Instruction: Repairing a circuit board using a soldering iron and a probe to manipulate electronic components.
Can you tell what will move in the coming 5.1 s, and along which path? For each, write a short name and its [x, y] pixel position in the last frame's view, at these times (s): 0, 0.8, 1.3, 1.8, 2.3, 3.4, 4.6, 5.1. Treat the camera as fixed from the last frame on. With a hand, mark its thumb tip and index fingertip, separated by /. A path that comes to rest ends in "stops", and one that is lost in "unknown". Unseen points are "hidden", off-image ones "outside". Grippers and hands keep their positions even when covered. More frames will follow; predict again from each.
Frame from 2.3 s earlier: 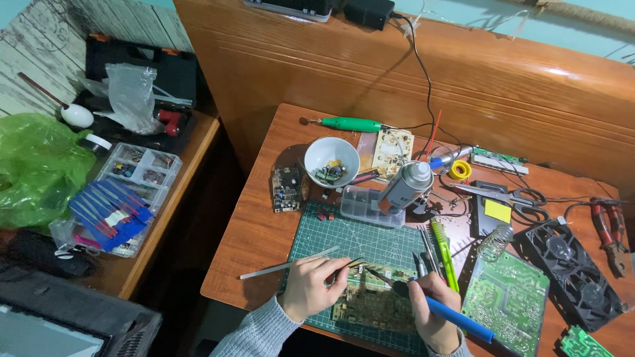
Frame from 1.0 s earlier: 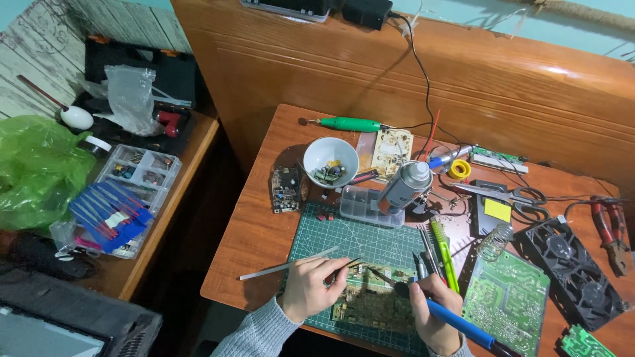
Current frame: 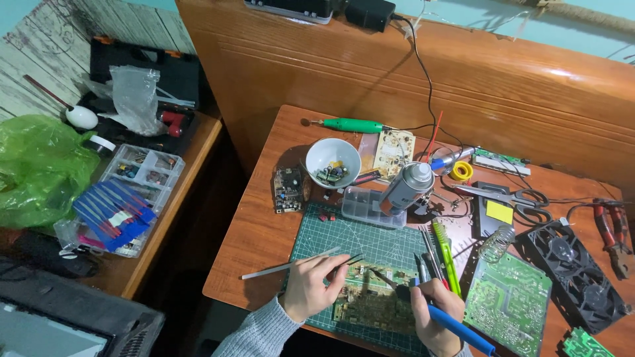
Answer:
blue-handled soldering iron: [435, 312] [442, 289] [442, 290] [440, 292] [441, 301] [424, 312] [435, 298] [438, 300]
right hand: [415, 287]/[419, 305] [421, 267]/[420, 284] [423, 268]/[423, 286] [419, 270]/[419, 286] [418, 278]/[421, 290] [402, 290]/[403, 298] [414, 275]/[419, 292] [418, 277]/[423, 295]

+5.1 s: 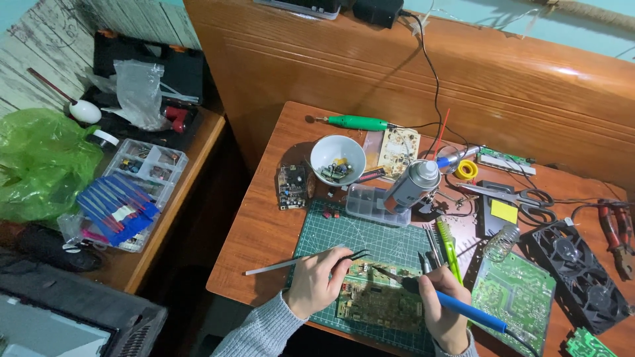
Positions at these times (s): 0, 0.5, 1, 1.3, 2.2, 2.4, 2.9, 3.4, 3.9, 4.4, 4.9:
blue-handled soldering iron: [443, 298] [440, 306] [437, 309] [438, 311] [438, 310] [438, 307] stops

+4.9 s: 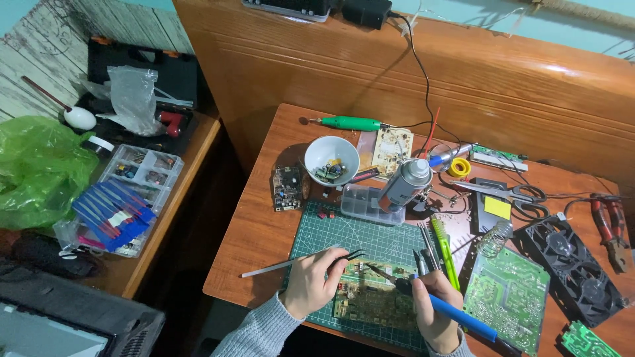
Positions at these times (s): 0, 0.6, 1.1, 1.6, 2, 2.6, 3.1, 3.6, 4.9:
blue-handled soldering iron: [436, 301] [436, 302] [433, 301] [435, 301] [436, 303] [436, 301] [434, 301] [437, 303] [447, 312]
right hand: [416, 278]/[418, 294] [416, 278]/[418, 294] [413, 277]/[415, 292] [417, 277]/[419, 294] [417, 278]/[419, 294] [415, 277]/[418, 294] [414, 277]/[417, 294] [416, 278]/[419, 295] [429, 284]/[429, 298]

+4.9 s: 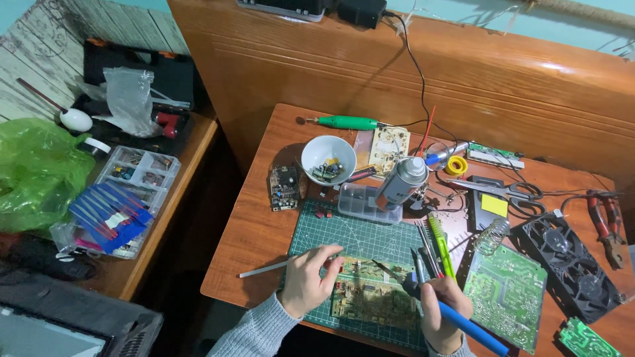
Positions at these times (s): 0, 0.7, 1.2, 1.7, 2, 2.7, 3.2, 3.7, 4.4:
blue-handled soldering iron: [444, 310] [457, 320] [458, 319] [455, 317] [457, 317] [456, 317] [456, 316] [456, 314] [450, 309]
left hand: [340, 258]/[341, 252] [381, 300]/[372, 304] [380, 299]/[373, 307] [390, 303]/[373, 315] [388, 302]/[375, 312] [385, 306]/[375, 316] [390, 305]/[384, 307] [362, 286]/[368, 278] [336, 265]/[351, 259]
right hand: [426, 282]/[427, 296] [458, 307]/[449, 307] [462, 306]/[452, 301] [459, 305]/[452, 301] [460, 304]/[452, 299] [459, 301]/[451, 299] [457, 302]/[450, 303] [458, 301]/[451, 300] [445, 285]/[435, 293]

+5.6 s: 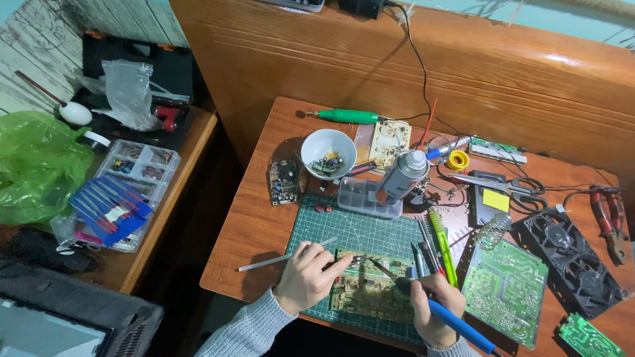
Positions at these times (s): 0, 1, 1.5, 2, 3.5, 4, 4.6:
blue-handled soldering iron: [435, 308] [428, 307] [427, 307] [428, 307] [424, 311] stops
right hand: [417, 280]/[417, 295] [408, 280]/[409, 290] [407, 279]/[407, 290] [411, 279]/[409, 290] [406, 281]/[406, 293] [406, 283]/[405, 295] [403, 288]/[403, 297]

